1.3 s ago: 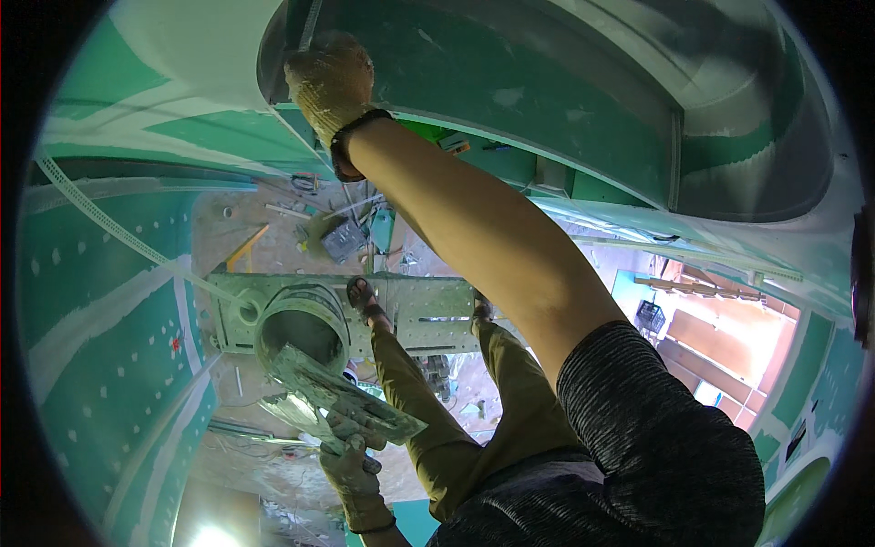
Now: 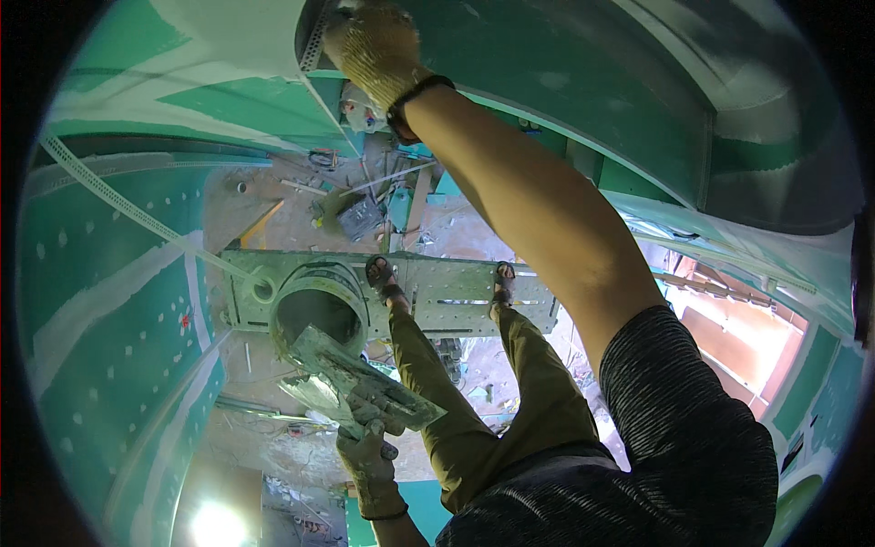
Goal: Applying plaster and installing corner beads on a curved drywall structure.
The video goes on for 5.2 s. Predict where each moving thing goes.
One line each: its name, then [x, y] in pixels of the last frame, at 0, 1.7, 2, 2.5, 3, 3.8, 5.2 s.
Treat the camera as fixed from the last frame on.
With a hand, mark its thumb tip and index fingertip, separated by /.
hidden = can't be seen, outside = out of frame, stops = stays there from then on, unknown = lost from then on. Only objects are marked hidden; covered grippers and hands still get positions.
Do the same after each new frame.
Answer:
rectangular plastering trowel: [364, 382] [360, 220] [377, 202] [632, 220] [691, 151] [682, 140] [694, 214]
wide putty knife: [321, 398] [386, 285] [393, 269] [374, 353] [426, 353] [447, 353] [440, 343]
left hand: [377, 423]/[369, 411] [443, 341]/[440, 332] [445, 339]/[434, 328] [422, 391]/[411, 366] [469, 404]/[454, 381] [484, 399]/[474, 367] [471, 387]/[457, 364]
right hand: [328, 28]/[339, 17] [441, 355]/[428, 332] [429, 355]/[426, 289] [643, 245]/[643, 231] [697, 156]/[698, 156] [693, 144]/[694, 145] [705, 214]/[706, 216]

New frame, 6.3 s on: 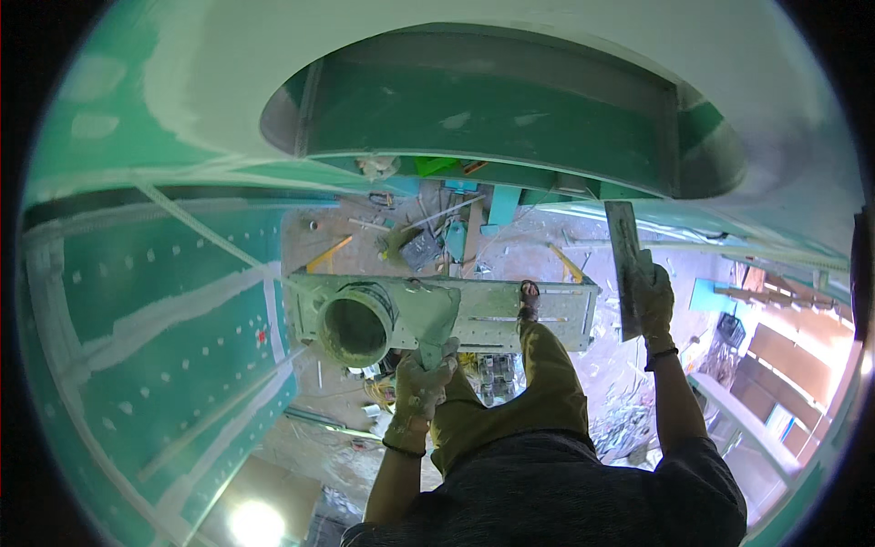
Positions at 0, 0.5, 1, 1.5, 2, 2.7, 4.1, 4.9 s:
rectangular plastering trowel: [626, 269] [374, 129] [341, 114] [338, 111] [334, 114] [325, 174] [340, 198] [349, 137]
wide putty knife: [429, 317] [363, 362] [341, 363] [346, 360] [338, 359] [347, 352] [347, 339] [359, 347]
left hand: [450, 365]/[447, 344] [395, 391]/[393, 381] [366, 391]/[369, 379] [370, 390]/[371, 373] [363, 388]/[364, 372] [370, 383]/[371, 368] [371, 367]/[373, 363] [379, 373]/[382, 369]
right hand: [635, 266]/[643, 263] [370, 91]/[370, 101] [336, 108]/[337, 91] [330, 108]/[327, 90] [314, 100]/[317, 76] [315, 165]/[322, 157] [325, 203]/[336, 202] [354, 146]/[372, 133]

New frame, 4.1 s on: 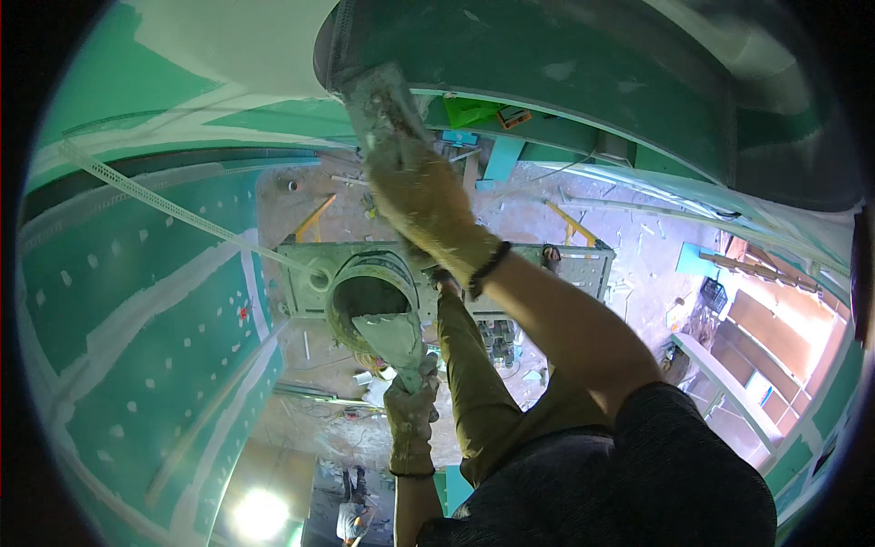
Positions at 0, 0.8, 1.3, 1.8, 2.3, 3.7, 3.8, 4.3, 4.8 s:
rectangular plastering trowel: [399, 153] [409, 68] [444, 44] [462, 53] [433, 109] [428, 119] [430, 119] [434, 161] [532, 194]
wide putty knife: [394, 341] [405, 345] [406, 342] [413, 339] [419, 337] [411, 339] [412, 340] [411, 334] [442, 298]
left hand: [432, 374]/[430, 366] [437, 376]/[436, 369] [438, 374]/[438, 369] [443, 373]/[443, 364] [447, 374]/[445, 365] [438, 373]/[439, 370] [439, 373]/[439, 371] [441, 371]/[439, 360] [448, 349]/[444, 339]
right hand: [378, 162]/[391, 160] [425, 80]/[438, 66] [405, 24]/[430, 12] [453, 31]/[461, 36] [431, 99]/[451, 106] [410, 154]/[412, 125] [406, 153]/[409, 125] [435, 181]/[441, 174] [566, 160]/[525, 183]

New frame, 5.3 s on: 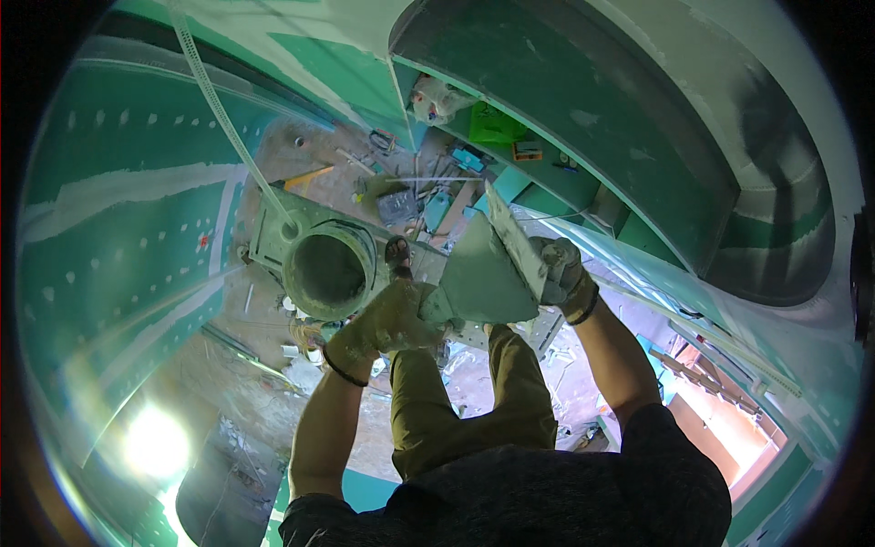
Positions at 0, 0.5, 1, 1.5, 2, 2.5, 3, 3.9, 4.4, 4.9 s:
rectangular plastering trowel: [515, 243] [556, 257] [466, 283] [429, 275] [489, 296] [481, 295] [442, 291] [605, 262] [582, 403] [617, 358]
wide putty knife: [479, 280] [408, 258] [405, 280] [340, 311] [343, 301] [345, 292] [377, 285] [446, 369] [495, 426] [506, 400]
left hand: [444, 332]/[443, 314] [400, 317]/[391, 300] [399, 317]/[381, 297] [319, 332]/[319, 332] [359, 286]/[358, 282] [323, 291]/[323, 290] [365, 329]/[354, 306] [453, 429]/[454, 414] [491, 453]/[490, 442] [489, 458]/[486, 442]
right hand: [568, 231]/[514, 245] [586, 259]/[574, 263] [492, 274]/[464, 272] [434, 265]/[402, 282] [493, 286]/[472, 297] [482, 282]/[459, 294] [459, 278]/[424, 294] [626, 269]/[573, 254] [614, 389]/[606, 348] [634, 386]/[617, 340]

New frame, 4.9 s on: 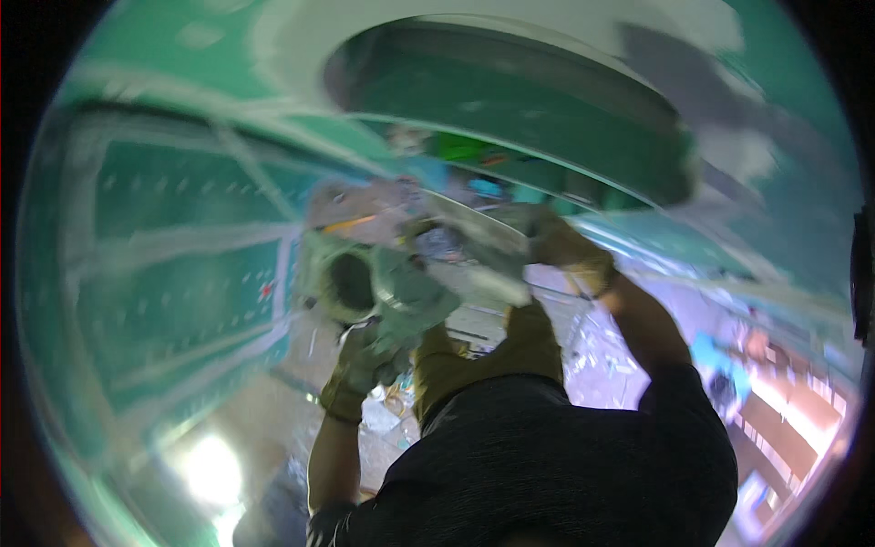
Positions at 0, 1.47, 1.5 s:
rectangular plastering trowel: [472, 241] [402, 195] [399, 187]
wide putty knife: [409, 297] [346, 168] [339, 169]
left hand: [394, 341]/[408, 343] [363, 228]/[369, 218] [359, 227]/[363, 214]
right hand: [498, 263]/[479, 232] [394, 289]/[395, 243] [387, 287]/[390, 240]

